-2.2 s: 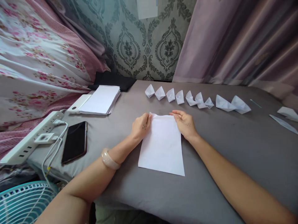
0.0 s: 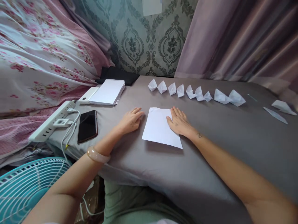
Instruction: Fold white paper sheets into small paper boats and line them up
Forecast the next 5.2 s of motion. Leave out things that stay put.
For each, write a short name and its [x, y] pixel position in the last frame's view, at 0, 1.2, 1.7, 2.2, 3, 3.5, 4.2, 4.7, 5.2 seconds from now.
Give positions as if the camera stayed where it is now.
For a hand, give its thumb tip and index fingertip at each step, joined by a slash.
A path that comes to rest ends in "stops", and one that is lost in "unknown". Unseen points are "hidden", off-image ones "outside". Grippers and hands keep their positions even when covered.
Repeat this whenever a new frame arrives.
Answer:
white paper sheet: [161, 128] [163, 114] [164, 114] [161, 115] [168, 107] [169, 113] [163, 114] [163, 112] [165, 123]
left hand: [142, 121]/[147, 115] [154, 121]/[149, 112] [157, 118]/[161, 114] [155, 118]/[158, 119] [158, 103]/[159, 106] [161, 107]/[161, 110] [157, 105]/[158, 109] [155, 104]/[155, 111] [164, 110]/[163, 112]
right hand: [168, 117]/[171, 110] [179, 117]/[174, 111] [167, 122]/[165, 118] [169, 117]/[163, 114] [193, 88]/[182, 92] [168, 111]/[167, 108] [171, 107]/[173, 115] [172, 105]/[176, 116] [175, 106]/[174, 103]

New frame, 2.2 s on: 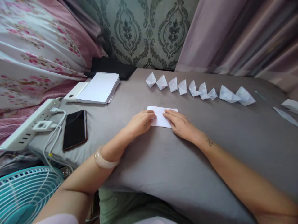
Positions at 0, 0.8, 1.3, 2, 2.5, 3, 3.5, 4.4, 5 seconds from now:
white paper sheet: [161, 116] [170, 110] [171, 116] [164, 117] [163, 114] [166, 128] [169, 107] [170, 115] [167, 114]
left hand: [154, 121]/[158, 120] [158, 105]/[159, 108] [161, 109]/[161, 112] [157, 106]/[157, 110] [154, 105]/[153, 113] [166, 113]/[163, 114] [154, 108]/[157, 107] [171, 115]/[171, 108] [153, 103]/[156, 100]
right hand: [170, 119]/[163, 115] [204, 88]/[188, 91] [170, 114]/[168, 110] [172, 108]/[175, 118] [175, 106]/[178, 119] [178, 108]/[177, 104] [185, 109]/[179, 108] [178, 125]/[167, 122] [178, 124]/[168, 123]

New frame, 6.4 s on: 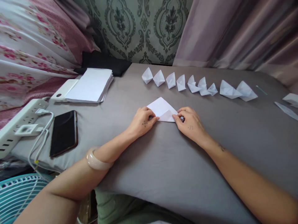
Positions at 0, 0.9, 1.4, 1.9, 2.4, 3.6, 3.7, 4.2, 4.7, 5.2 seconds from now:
left hand: [158, 118]/[156, 120] [156, 119]/[165, 118] [153, 122]/[159, 123] [152, 122]/[157, 125] [146, 107]/[147, 105] [147, 125]/[161, 115] [146, 122]/[159, 116] [156, 127]/[163, 128] [164, 126]/[164, 126] [155, 115]/[154, 114]
right hand: [174, 116]/[176, 120] [174, 119]/[167, 116] [164, 124]/[162, 116] [164, 123]/[165, 114] [168, 121]/[164, 116] [173, 118]/[166, 114] [173, 118]/[166, 114] [172, 124]/[163, 121] [176, 127]/[165, 126] [178, 126]/[166, 122]

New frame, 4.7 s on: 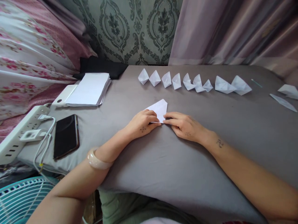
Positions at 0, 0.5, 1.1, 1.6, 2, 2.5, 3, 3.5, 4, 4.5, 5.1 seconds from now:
left hand: [160, 124]/[161, 124] [152, 114]/[151, 113] [154, 113]/[153, 112] [154, 114]/[153, 113] [153, 113]/[152, 113] [153, 113]/[152, 113] [154, 110]/[153, 108] [155, 126]/[163, 117] [150, 113]/[152, 110] [146, 104]/[148, 101] [161, 117]/[161, 119]
right hand: [173, 123]/[162, 123] [175, 123]/[163, 120] [175, 123]/[161, 119] [174, 124]/[161, 123] [174, 124]/[161, 125] [173, 125]/[160, 125] [159, 132]/[158, 126] [159, 131]/[157, 126] [160, 132]/[158, 125] [157, 133]/[157, 125] [168, 119]/[168, 125]

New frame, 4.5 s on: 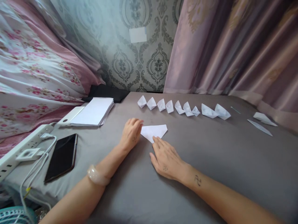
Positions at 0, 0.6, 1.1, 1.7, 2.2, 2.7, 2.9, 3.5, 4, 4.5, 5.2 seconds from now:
white paper sheet: [153, 132] [155, 132] [154, 132] [155, 133] [154, 133] [154, 133] [154, 133] [153, 133] [154, 133] [153, 134] [153, 124]
left hand: [142, 126]/[145, 123] [156, 137]/[156, 139] [155, 138]/[150, 125] [154, 137]/[149, 126] [146, 130]/[147, 129] [140, 133]/[147, 134] [140, 137]/[145, 138] [149, 133]/[146, 130] [149, 133]/[144, 127] [149, 134]/[147, 130] [145, 123]/[144, 124]
right hand: [152, 153]/[152, 145] [161, 140]/[162, 146] [158, 132]/[157, 124] [159, 133]/[158, 125] [162, 130]/[159, 129] [167, 132]/[159, 134] [169, 134]/[160, 135] [164, 137]/[155, 133] [160, 131]/[160, 122] [160, 130]/[159, 129] [162, 124]/[160, 124]

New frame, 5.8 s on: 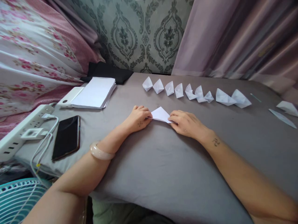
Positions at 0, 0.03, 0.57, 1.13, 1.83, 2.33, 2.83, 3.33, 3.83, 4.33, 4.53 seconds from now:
white paper sheet: [161, 115] [161, 115] [160, 114] [160, 114] [160, 115] [160, 113] [160, 114] [161, 114] [163, 105] [171, 116] [170, 117]
left hand: [152, 118]/[151, 119] [151, 118]/[151, 119] [150, 116]/[144, 120] [149, 115]/[142, 119] [147, 115]/[149, 109] [150, 123]/[156, 121] [149, 124]/[152, 122] [153, 118]/[153, 118] [154, 109]/[154, 114] [171, 127]/[166, 129] [171, 125]/[168, 131]
right hand: [171, 122]/[169, 123] [171, 122]/[169, 123] [172, 117]/[175, 123] [172, 117]/[177, 122] [172, 117]/[173, 116] [164, 124]/[159, 118] [162, 126]/[164, 122] [172, 119]/[172, 121] [171, 108]/[170, 103] [170, 110]/[169, 114] [170, 110]/[169, 113]

